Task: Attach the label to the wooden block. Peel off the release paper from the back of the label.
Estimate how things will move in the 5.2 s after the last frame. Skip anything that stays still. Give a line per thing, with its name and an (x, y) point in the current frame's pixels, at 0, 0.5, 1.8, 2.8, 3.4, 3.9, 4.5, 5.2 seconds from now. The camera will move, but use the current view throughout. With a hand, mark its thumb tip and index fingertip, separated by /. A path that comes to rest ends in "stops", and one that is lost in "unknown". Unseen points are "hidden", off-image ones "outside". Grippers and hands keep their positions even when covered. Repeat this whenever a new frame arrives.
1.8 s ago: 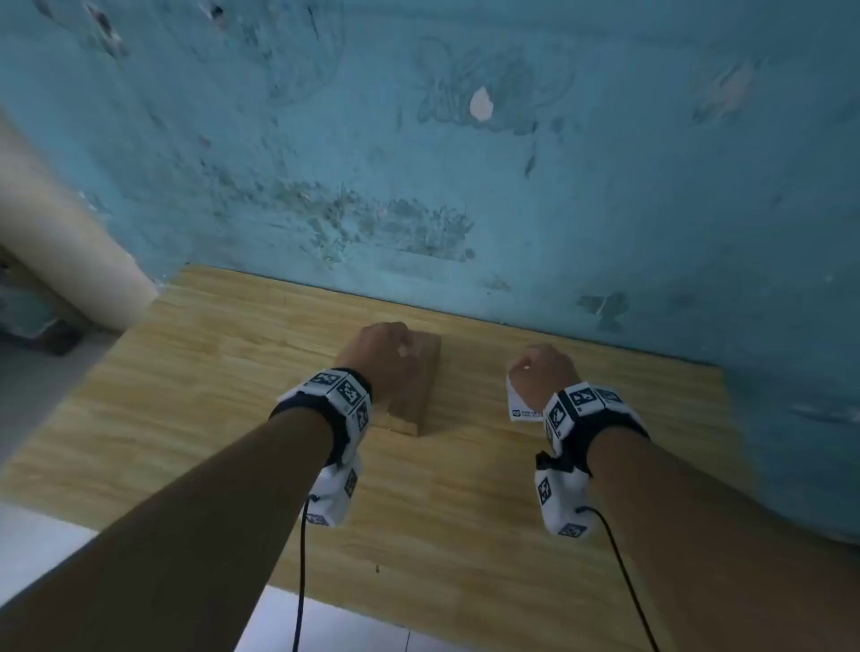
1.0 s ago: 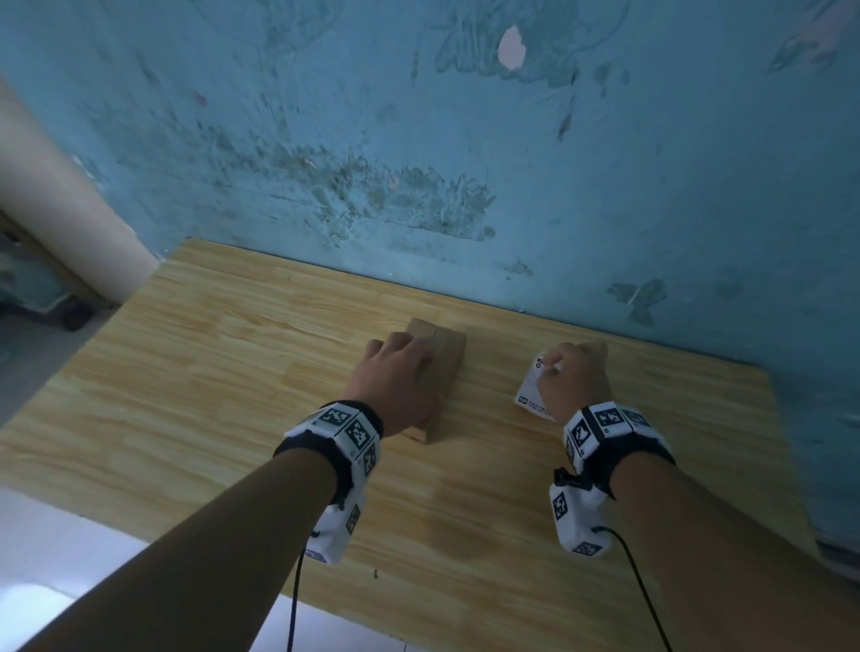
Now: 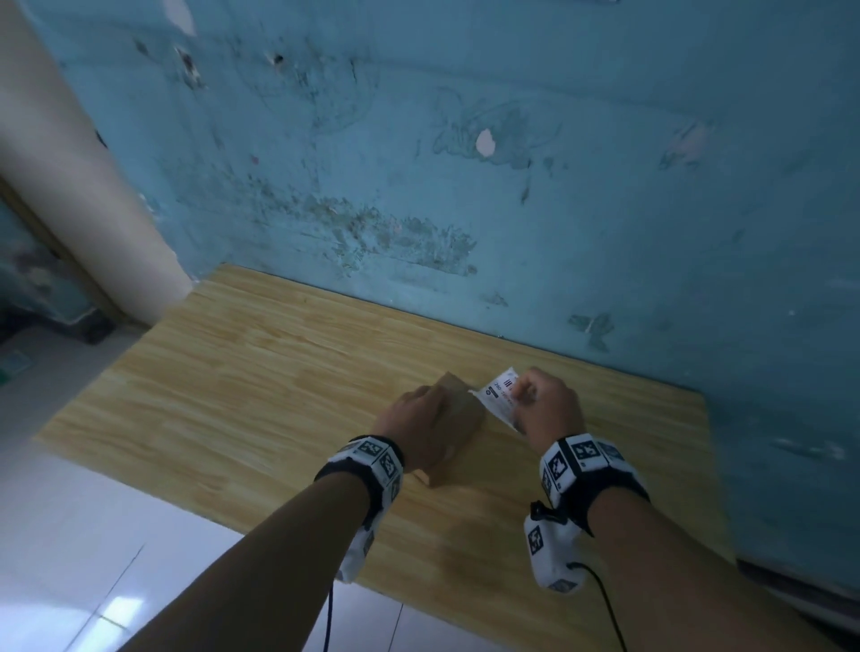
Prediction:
wooden block: (449, 426) (457, 460) (448, 464) stops
white printed label: (501, 398) (466, 435) (461, 438) (464, 440) (465, 411) (450, 341) (433, 345) (436, 328)
left hand: (450, 448)/(445, 405) (429, 440)/(434, 409) (442, 442)/(452, 422) (443, 451)/(476, 404) (440, 416)/(456, 395) (431, 364)/(448, 361) (429, 372)/(442, 372) (427, 343)/(441, 349)
right hand: (526, 404)/(514, 401) (482, 402)/(478, 409) (473, 399)/(481, 400) (484, 394)/(475, 401) (492, 385)/(492, 398) (468, 352)/(448, 351) (435, 371)/(437, 358) (457, 331)/(449, 336)

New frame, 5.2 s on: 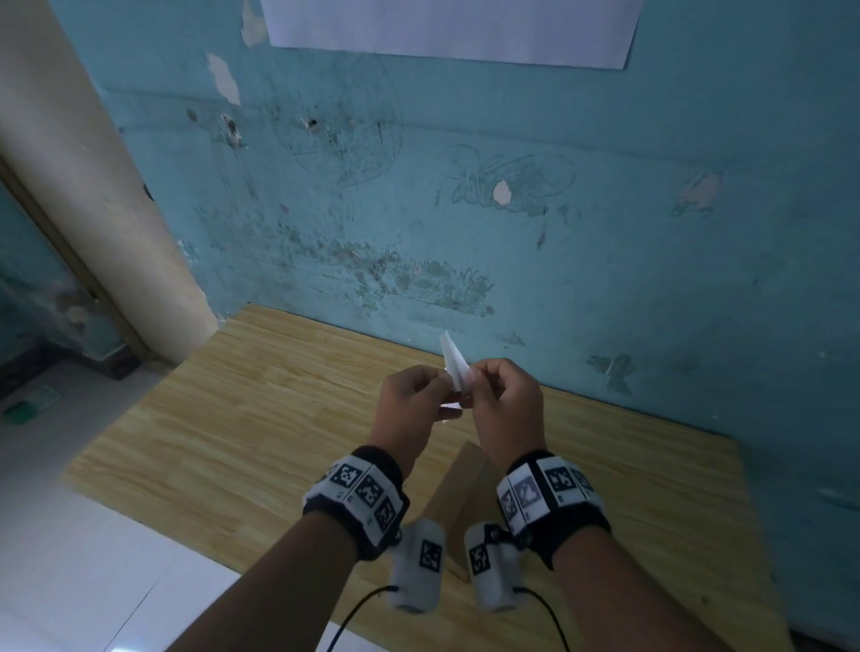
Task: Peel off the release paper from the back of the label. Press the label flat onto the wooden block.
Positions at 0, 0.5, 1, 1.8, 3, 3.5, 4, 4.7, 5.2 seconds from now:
wooden block: (461, 501) (461, 501) (461, 501) (461, 501) (461, 501) (461, 501) (461, 501) (461, 501) (473, 518)
white printed label: (456, 368) (428, 364) (373, 348) (415, 371) (473, 453) (471, 496) (464, 494) (470, 495) (474, 495)
translucent white release paper: hidden (472, 354) (547, 404) (593, 433) stops
left hand: (446, 383)/(461, 390) (402, 379)/(407, 391) (361, 370)/(374, 368) (440, 400)/(451, 400) (438, 468)/(432, 461) (439, 510)/(438, 506) (426, 505)/(433, 502) (437, 515)/(438, 497) (445, 527)/(467, 471)
right hand: (477, 372)/(468, 377) (508, 358)/(493, 359) (593, 419)/(575, 422) (441, 413)/(440, 379) (505, 417)/(506, 426) (499, 458)/(508, 453) (495, 459)/(499, 467) (493, 462)/(512, 460) (492, 457)/(495, 458)

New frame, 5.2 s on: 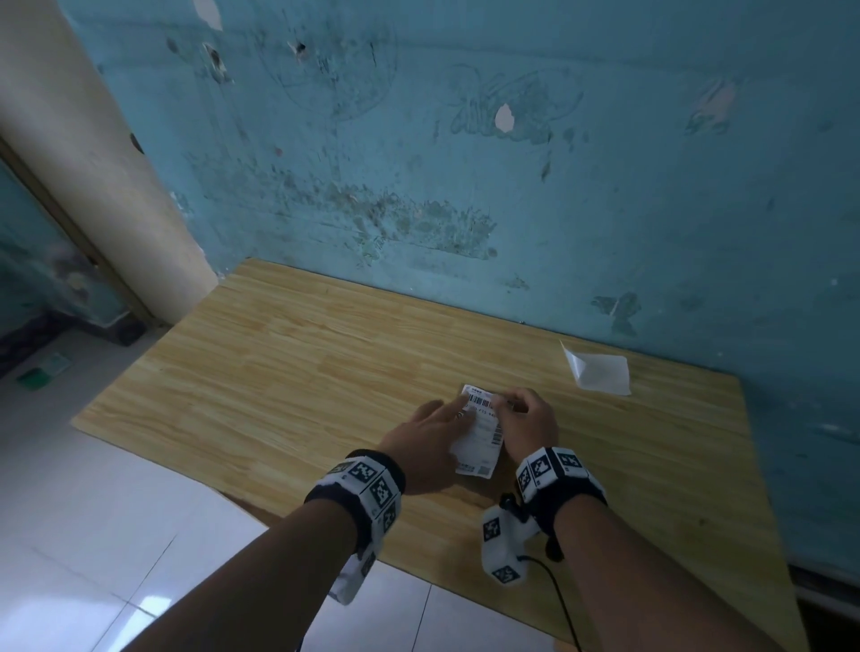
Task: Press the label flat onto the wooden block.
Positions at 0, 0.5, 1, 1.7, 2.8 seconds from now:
wooden block: (478, 450) (479, 445) (479, 435) stops
left hand: (451, 459)/(472, 408) (473, 460)/(478, 384) (468, 443)/(478, 384) (468, 448)/(459, 393) (463, 432)/(443, 391)
right hand: (496, 395)/(499, 396) (500, 383)/(492, 400) (484, 400)/(478, 398) (493, 429)/(493, 387) (479, 427)/(506, 383)

